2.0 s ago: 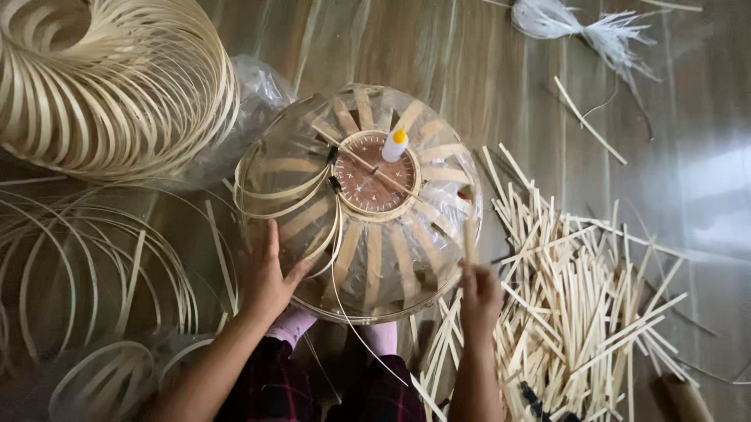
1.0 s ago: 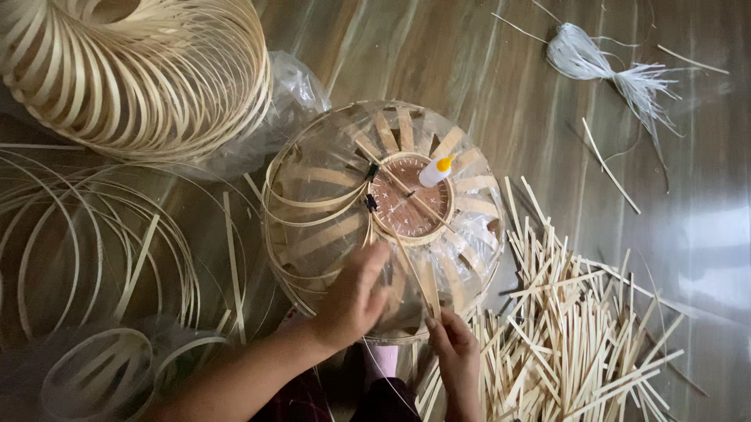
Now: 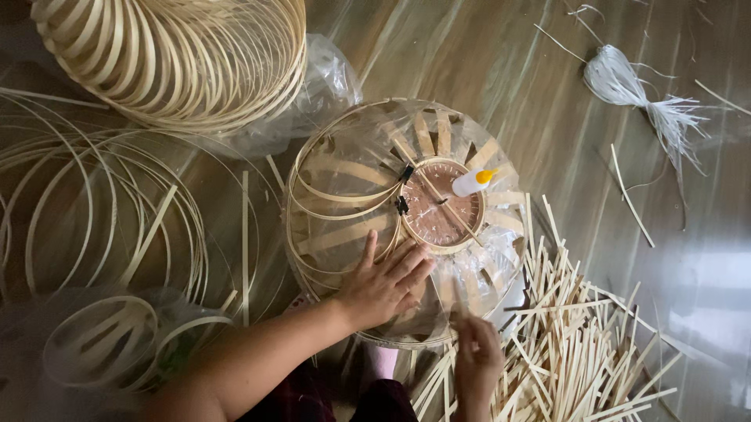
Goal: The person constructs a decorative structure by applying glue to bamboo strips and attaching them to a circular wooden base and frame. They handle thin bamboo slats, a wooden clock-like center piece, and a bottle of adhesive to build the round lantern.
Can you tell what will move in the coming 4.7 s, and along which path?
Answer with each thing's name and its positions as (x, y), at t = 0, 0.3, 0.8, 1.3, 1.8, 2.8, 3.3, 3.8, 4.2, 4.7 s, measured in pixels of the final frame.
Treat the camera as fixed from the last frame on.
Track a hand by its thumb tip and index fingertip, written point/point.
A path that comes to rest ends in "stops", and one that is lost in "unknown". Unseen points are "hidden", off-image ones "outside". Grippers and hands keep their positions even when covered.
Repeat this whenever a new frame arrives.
short flat bamboo strip: (458, 305) (459, 296) (463, 291) (461, 286) (460, 288) (465, 293) (462, 288) (461, 286) (463, 289) (468, 294)
white glue bottle with yellow cap: (471, 183) (471, 183) (471, 183) (471, 183) (471, 183) (471, 183) (471, 183) (471, 183) (471, 183) (494, 223)
right hand: (458, 318)/(456, 314) (461, 302)/(462, 286) (457, 287)/(456, 277) (448, 277)/(450, 263) (448, 283)/(450, 276) (451, 284)/(452, 271) (448, 279)/(452, 264) (446, 276)/(448, 266) (469, 225)/(489, 206) (477, 224)/(479, 221)

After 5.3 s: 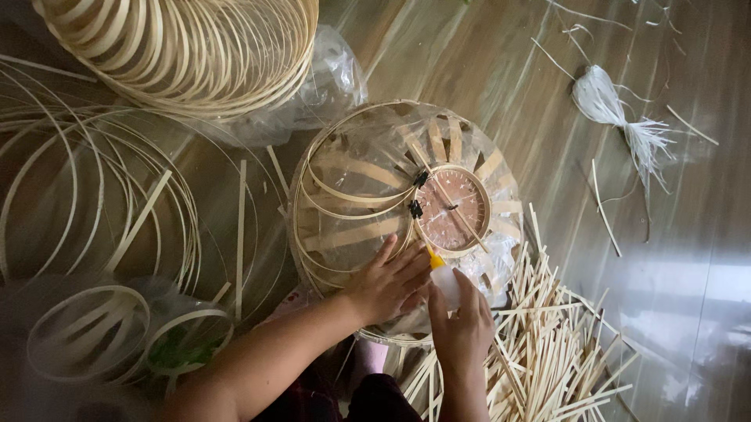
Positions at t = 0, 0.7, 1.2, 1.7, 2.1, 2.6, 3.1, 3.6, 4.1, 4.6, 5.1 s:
short flat bamboo strip: (465, 305) (468, 303) (470, 304) (468, 297) (464, 294) (469, 296) (475, 299) (475, 299) (475, 308) (482, 317) (496, 332)
white glue bottle with yellow cap: (445, 279) (450, 282) (453, 284) (476, 279) (489, 200) (476, 199) stops
right hand: (432, 286)/(457, 272) (440, 284)/(463, 271) (443, 284)/(465, 273) (468, 279)/(479, 267) (472, 203)/(500, 195) (460, 271)/(469, 263) (460, 285)/(461, 276) (456, 283)/(458, 273) (473, 297)/(482, 287) (440, 352)/(446, 341) (424, 342)/(428, 341)

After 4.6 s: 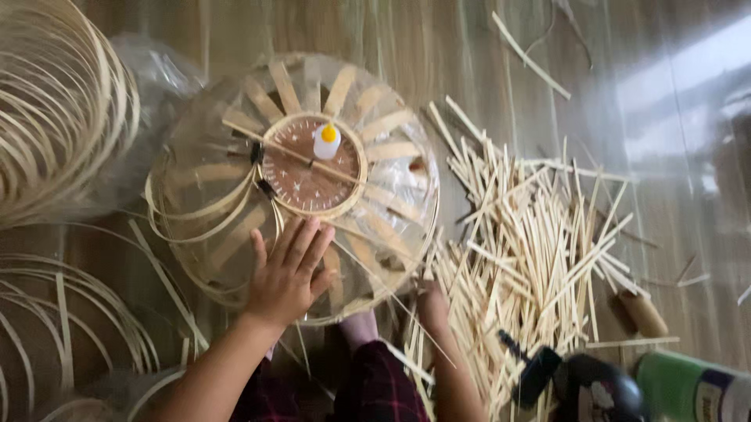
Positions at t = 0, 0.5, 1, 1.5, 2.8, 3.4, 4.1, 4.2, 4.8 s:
short flat bamboo strip: (397, 254) (412, 260) (412, 266) (409, 258) (403, 231) (397, 232) (401, 255) (397, 258) (413, 235)
black binder clip: hidden hidden hidden (494, 251) (291, 212) (282, 209) (290, 201) stops
left hand: (335, 272)/(327, 229) (334, 271)/(324, 229) (330, 275)/(318, 232) (333, 270)/(323, 231) (340, 268)/(332, 228) (335, 265)/(328, 231) (338, 270)/(319, 238) (336, 272)/(318, 239) (348, 258)/(344, 222)
right hand: (420, 288)/(421, 275) (400, 288)/(404, 286) (398, 289)/(401, 290) (498, 251)/(502, 241) (312, 220)/(311, 187) (291, 207)/(291, 195) (485, 275)/(495, 266) (459, 294)/(462, 289) (415, 310)/(421, 284)

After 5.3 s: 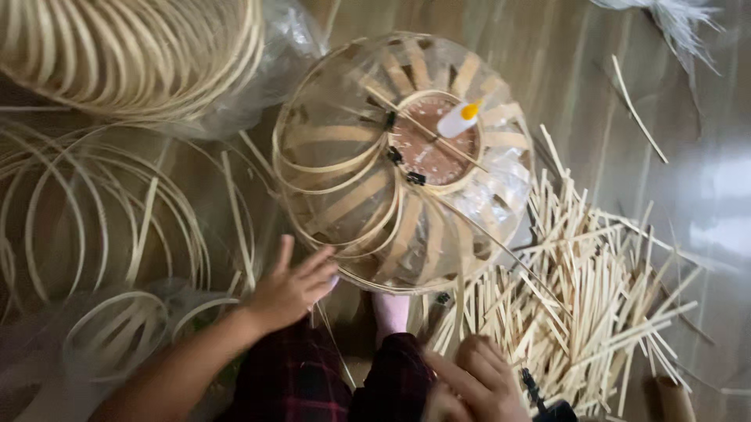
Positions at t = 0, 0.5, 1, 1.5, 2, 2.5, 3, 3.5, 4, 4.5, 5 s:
left hand: (322, 298)/(338, 282) (331, 261)/(319, 254) (337, 260)/(333, 253) (337, 258)/(333, 252) (333, 259)/(336, 250) (340, 258)/(341, 252) (343, 256)/(340, 244) (339, 257)/(341, 250) (339, 255)/(339, 242) (330, 246)/(341, 252) (341, 257)/(339, 247)
right hand: (434, 380)/(433, 348) (365, 283)/(359, 269) (360, 279)/(358, 279) (357, 282)/(354, 271) (359, 283)/(357, 275) (358, 284)/(359, 280) (356, 281)/(356, 272) (354, 278)/(352, 270) (357, 285)/(356, 269) (354, 275)/(354, 271) (359, 278)/(360, 276)

